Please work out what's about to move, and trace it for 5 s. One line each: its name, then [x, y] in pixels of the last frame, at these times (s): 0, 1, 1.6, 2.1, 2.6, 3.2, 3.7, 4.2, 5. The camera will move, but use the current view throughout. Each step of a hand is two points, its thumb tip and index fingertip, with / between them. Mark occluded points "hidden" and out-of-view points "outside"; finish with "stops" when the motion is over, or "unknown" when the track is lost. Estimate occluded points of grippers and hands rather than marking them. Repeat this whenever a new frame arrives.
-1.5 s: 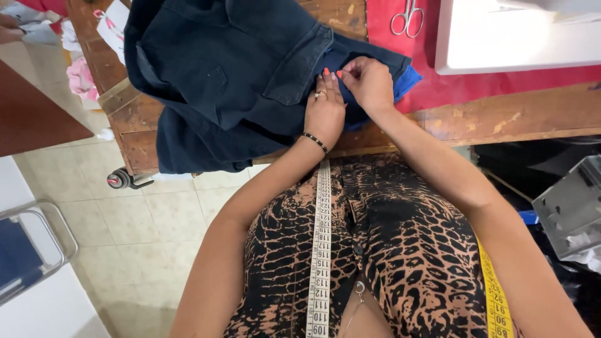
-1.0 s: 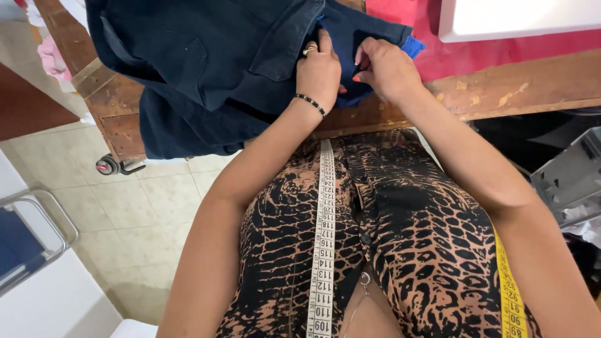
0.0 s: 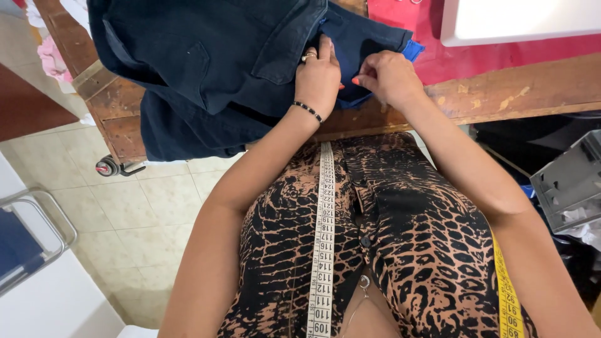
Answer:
left hand: [338, 87]/[327, 41] [347, 86]/[322, 40] [319, 70]/[317, 50] [321, 70]/[317, 61] [320, 68]/[319, 36] [324, 71]/[320, 41] [325, 74]/[318, 42] [342, 83]/[316, 45] [339, 85]/[314, 40]
right hand: [357, 79]/[364, 78] [354, 77]/[362, 77] [351, 81]/[358, 78] [359, 109]/[342, 95] [373, 97]/[349, 84] [372, 97]/[350, 86] [372, 93]/[351, 85] [371, 96]/[346, 91] [364, 91]/[343, 83]

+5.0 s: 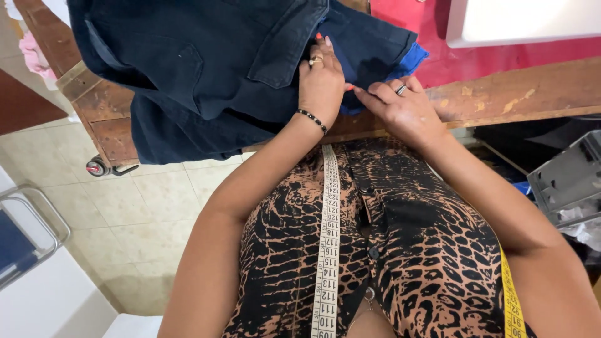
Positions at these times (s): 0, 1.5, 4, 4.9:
left hand: [349, 86]/[326, 39] [294, 87]/[266, 43] outside outside
right hand: [379, 98]/[357, 89] [528, 132]/[535, 121] unknown

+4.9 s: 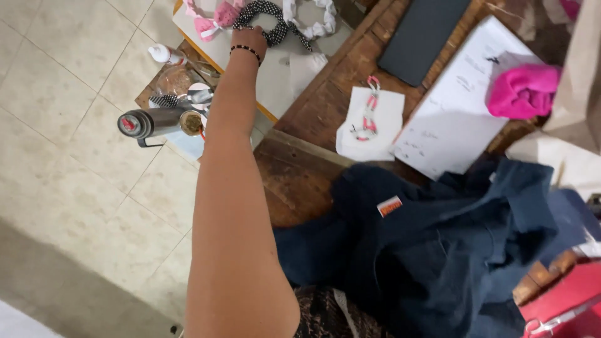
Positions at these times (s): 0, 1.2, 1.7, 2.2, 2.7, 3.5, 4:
black polka-dot headband: [262, 22] [246, 30] [255, 43] [252, 45] [252, 45] hidden hidden
left hand: [256, 49]/[258, 38] [272, 49]/[272, 45] [304, 37]/[309, 34] [238, 30]/[245, 21] [219, 72]/[226, 65] outside outside

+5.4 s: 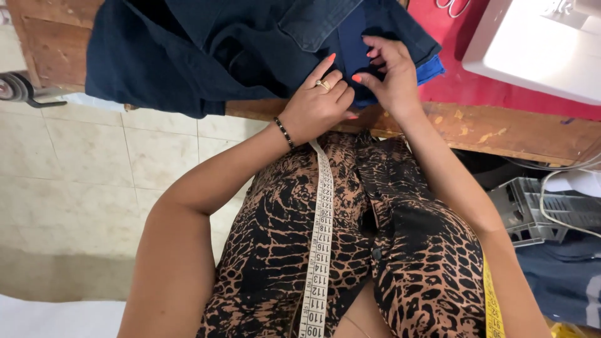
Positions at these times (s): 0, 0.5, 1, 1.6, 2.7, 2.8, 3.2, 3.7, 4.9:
left hand: [357, 101]/[350, 88] [354, 71]/[351, 35] [355, 63]/[356, 35] [358, 70]/[363, 44] [296, 79]/[278, 39] [286, 75]/[263, 34] [242, 68]/[208, 32] [238, 70]/[206, 35] [349, 97]/[340, 51]
right hand: [357, 77]/[365, 40] [359, 76]/[375, 47] [372, 35]/[371, 34] [369, 42]/[375, 42] outside outside outside outside [459, 172]/[459, 169]

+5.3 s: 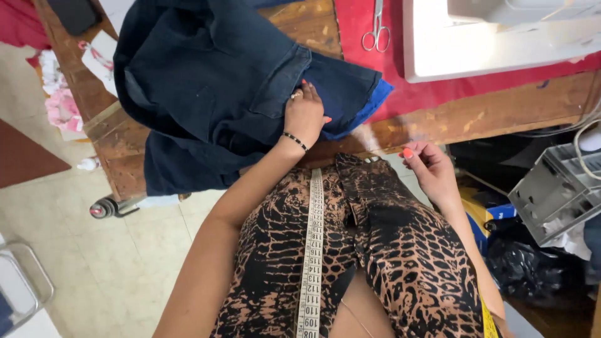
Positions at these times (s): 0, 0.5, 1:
left hand: [326, 120]/[311, 87] [201, 77]/outside [360, 88]/[362, 28]
right hand: [406, 152]/[405, 150] outside/[560, 29] [425, 96]/[438, 58]

